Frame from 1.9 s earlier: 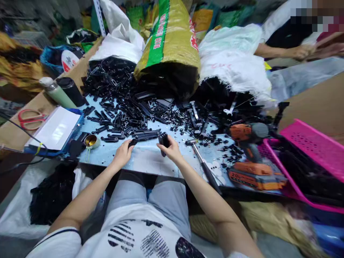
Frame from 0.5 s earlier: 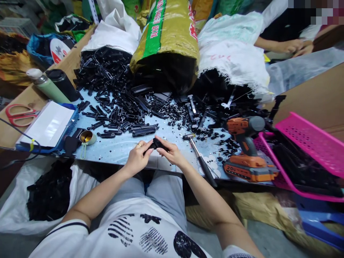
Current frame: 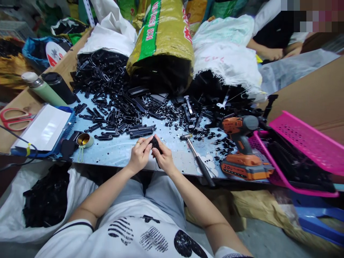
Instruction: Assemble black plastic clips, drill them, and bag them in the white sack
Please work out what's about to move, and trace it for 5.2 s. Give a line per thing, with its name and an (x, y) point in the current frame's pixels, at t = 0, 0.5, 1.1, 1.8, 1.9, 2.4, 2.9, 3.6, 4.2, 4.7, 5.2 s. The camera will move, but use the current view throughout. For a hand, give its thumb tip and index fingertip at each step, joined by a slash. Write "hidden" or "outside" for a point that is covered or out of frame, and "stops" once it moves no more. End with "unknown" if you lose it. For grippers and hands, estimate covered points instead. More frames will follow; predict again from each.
black plastic clip housing: (156, 148) (149, 154) (142, 155) (142, 155) (142, 155) (149, 155) stops
short black plastic link: (149, 144) (146, 151) (143, 161) (143, 161) (143, 161) (143, 161) (143, 161) (143, 161) (143, 167) stops
long black plastic arm: (188, 105) (189, 106) (180, 146) (162, 160) (161, 160) (166, 164) (172, 161) stops
left hand: (150, 145)/(154, 136) (148, 155)/(155, 152) (164, 157)/(167, 150) (157, 163)/(154, 154) (157, 165)/(154, 155) (149, 115)/(150, 115) (148, 122)/(148, 120) (152, 135)/(153, 134) (136, 153)/(139, 149) (134, 155)/(139, 151) (145, 158)/(145, 150)
right hand: (152, 149)/(154, 135) (188, 120)/(190, 116) (175, 151)/(165, 145) (162, 162)/(164, 159) (162, 162)/(165, 159) (168, 159)/(168, 154) (177, 133)/(176, 130) (164, 155)/(162, 156) (162, 157)/(159, 157) (164, 161)/(159, 153) (161, 165)/(159, 152)

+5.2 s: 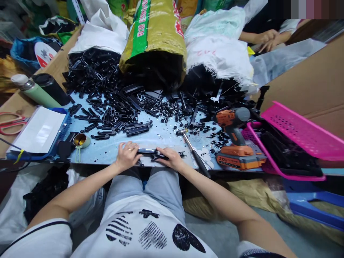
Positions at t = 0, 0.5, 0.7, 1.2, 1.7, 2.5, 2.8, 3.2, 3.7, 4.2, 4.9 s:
black plastic clip housing: (146, 152) (146, 153) (144, 154) (141, 156) (131, 155) (143, 154) (153, 162) (149, 160) (144, 154) (150, 139) (143, 141)
short black plastic link: (138, 162) hidden hidden hidden hidden hidden hidden hidden (130, 148) (138, 138) hidden
long black plastic arm: (167, 156) (163, 155) (163, 154) (158, 159) (154, 154) (160, 154) (161, 161) (158, 160) (165, 151) stops
left hand: (142, 155)/(142, 146) (155, 160)/(153, 151) (152, 162)/(152, 149) (145, 155)/(138, 155) (141, 143)/(136, 153) (147, 154)/(144, 155) (152, 170)/(147, 164) (146, 165)/(144, 164) (136, 137)/(133, 138) (137, 149)/(138, 146) (140, 145)/(138, 143)
right hand: (158, 160)/(156, 148) (160, 159)/(154, 150) (161, 158)/(163, 149) (157, 161)/(168, 157) (156, 151)/(165, 157) (163, 150)/(171, 158) (161, 157)/(172, 162) (160, 162)/(167, 164) (168, 149)/(172, 158) (168, 151)/(173, 147) (136, 137)/(139, 138)

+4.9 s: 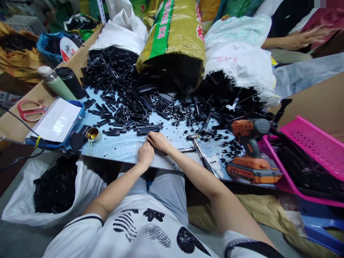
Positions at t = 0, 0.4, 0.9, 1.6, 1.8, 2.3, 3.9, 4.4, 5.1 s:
black plastic clip housing: (153, 142) (154, 141) (154, 142) (150, 149) (150, 151) (158, 147) (166, 148) (166, 148) (160, 147)
short black plastic link: hidden hidden (148, 139) (137, 148) (137, 151) (125, 148) (136, 135) hidden hidden
short black plastic link: hidden hidden hidden hidden hidden hidden hidden (134, 114) (142, 138)
left hand: (149, 145)/(148, 143) (150, 146)/(149, 145) (148, 143)/(146, 142) (132, 148)/(138, 146) (131, 151)/(138, 149) (123, 143)/(126, 146) (141, 136)/(141, 133) (137, 117)/(140, 114) (142, 137)/(144, 133)
right hand: (147, 137)/(149, 138) (147, 137)/(147, 138) (151, 141)/(155, 141) (149, 150)/(154, 148) (150, 153)/(155, 151) (155, 143)/(156, 137) unknown

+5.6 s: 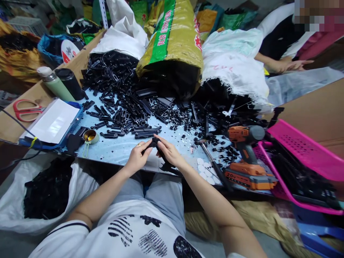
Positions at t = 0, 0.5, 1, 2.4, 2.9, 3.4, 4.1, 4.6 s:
black plastic clip housing: (159, 148) (161, 146) (159, 143) (158, 156) (157, 156) (148, 156) (160, 168) (164, 181)
long black plastic arm: (173, 171) (173, 171) (173, 171) (173, 171) (173, 171) (173, 171) (176, 173) (174, 183)
short black plastic link: (147, 148) (149, 148) (151, 142) (147, 158) (146, 160) (145, 160) hidden hidden
left hand: (151, 148)/(153, 139) (151, 148)/(155, 140) (151, 145)/(156, 134) (143, 141)/(144, 141) (145, 145)/(145, 146) (149, 161)/(145, 162) (161, 168)/(153, 164) (159, 191)/(163, 169)
right hand: (158, 143)/(153, 135) (155, 150)/(153, 135) (157, 147)/(157, 131) (182, 143)/(181, 140) (166, 148)/(164, 146) (147, 154)/(143, 147) (179, 180)/(185, 175) (151, 153)/(148, 146)

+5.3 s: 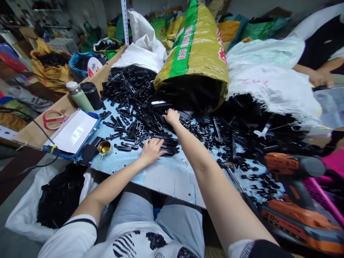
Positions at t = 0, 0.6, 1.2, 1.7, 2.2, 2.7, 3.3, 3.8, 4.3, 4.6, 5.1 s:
black plastic clip housing: (166, 113) (180, 151) (182, 175) (183, 181) (169, 182) (165, 175) (163, 178) (180, 181) stops
short black plastic link: hidden (132, 135) (170, 170) (176, 176) hidden hidden hidden (168, 188) stops
long black plastic arm: (217, 129) (217, 129) (217, 129) (217, 129) (221, 125) (206, 169) (193, 195) (206, 198) (210, 204) stops
left hand: (163, 148)/(161, 139) (134, 134)/(131, 132) (174, 172)/(173, 160) (177, 177)/(181, 166) (162, 179)/(168, 169) (172, 180)/(174, 173) (178, 192)/(177, 179) (198, 159)/(201, 156) (173, 161)/(175, 159) (162, 173)/(164, 173) (163, 175)/(165, 175)
right hand: (164, 114)/(168, 112) (185, 161)/(182, 155) (185, 170)/(177, 160) (181, 184)/(180, 166) (217, 131)/(213, 129) (210, 172)/(210, 168) (190, 195)/(192, 189) (203, 195)/(201, 187) (206, 158)/(202, 156) (199, 183)/(197, 183) (194, 186)/(190, 184)

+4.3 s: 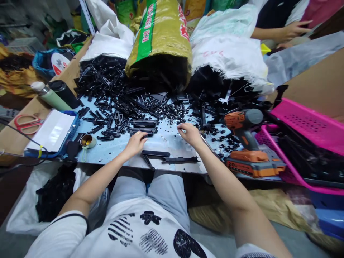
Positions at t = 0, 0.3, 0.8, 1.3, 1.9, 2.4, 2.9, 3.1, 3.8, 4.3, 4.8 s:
black plastic clip housing: (156, 153) (155, 154) (156, 154) (159, 154) (149, 194) (144, 145) (138, 139) stops
long black plastic arm: (181, 160) (181, 160) (181, 160) (172, 160) (150, 197) hidden hidden hidden hidden hidden hidden
black plastic clip housing: hidden hidden hidden hidden hidden hidden (141, 101) (141, 103) (146, 142) (148, 142) (151, 142)
short black plastic link: hidden hidden hidden hidden hidden hidden (106, 130) (104, 136) (137, 147) (128, 134) (140, 145)
left hand: (149, 139)/(151, 136) (141, 150)/(143, 150) (143, 152)/(145, 153) (161, 162)/(159, 151) (136, 189)/(154, 184) (151, 152)/(151, 140) (113, 135)/(115, 132) (108, 140)/(110, 138) (137, 147)/(140, 141) (133, 139)/(135, 131) (142, 147)/(145, 139)
right hand: (178, 130)/(175, 130) (170, 150)/(170, 151) (168, 154)/(165, 154) (171, 163)/(178, 156) (169, 183)/(153, 167) (149, 114)/(150, 112) (139, 103)/(141, 104) (141, 106)/(142, 105) (146, 146)/(144, 139) (135, 169)/(130, 160) (146, 146)/(144, 133)

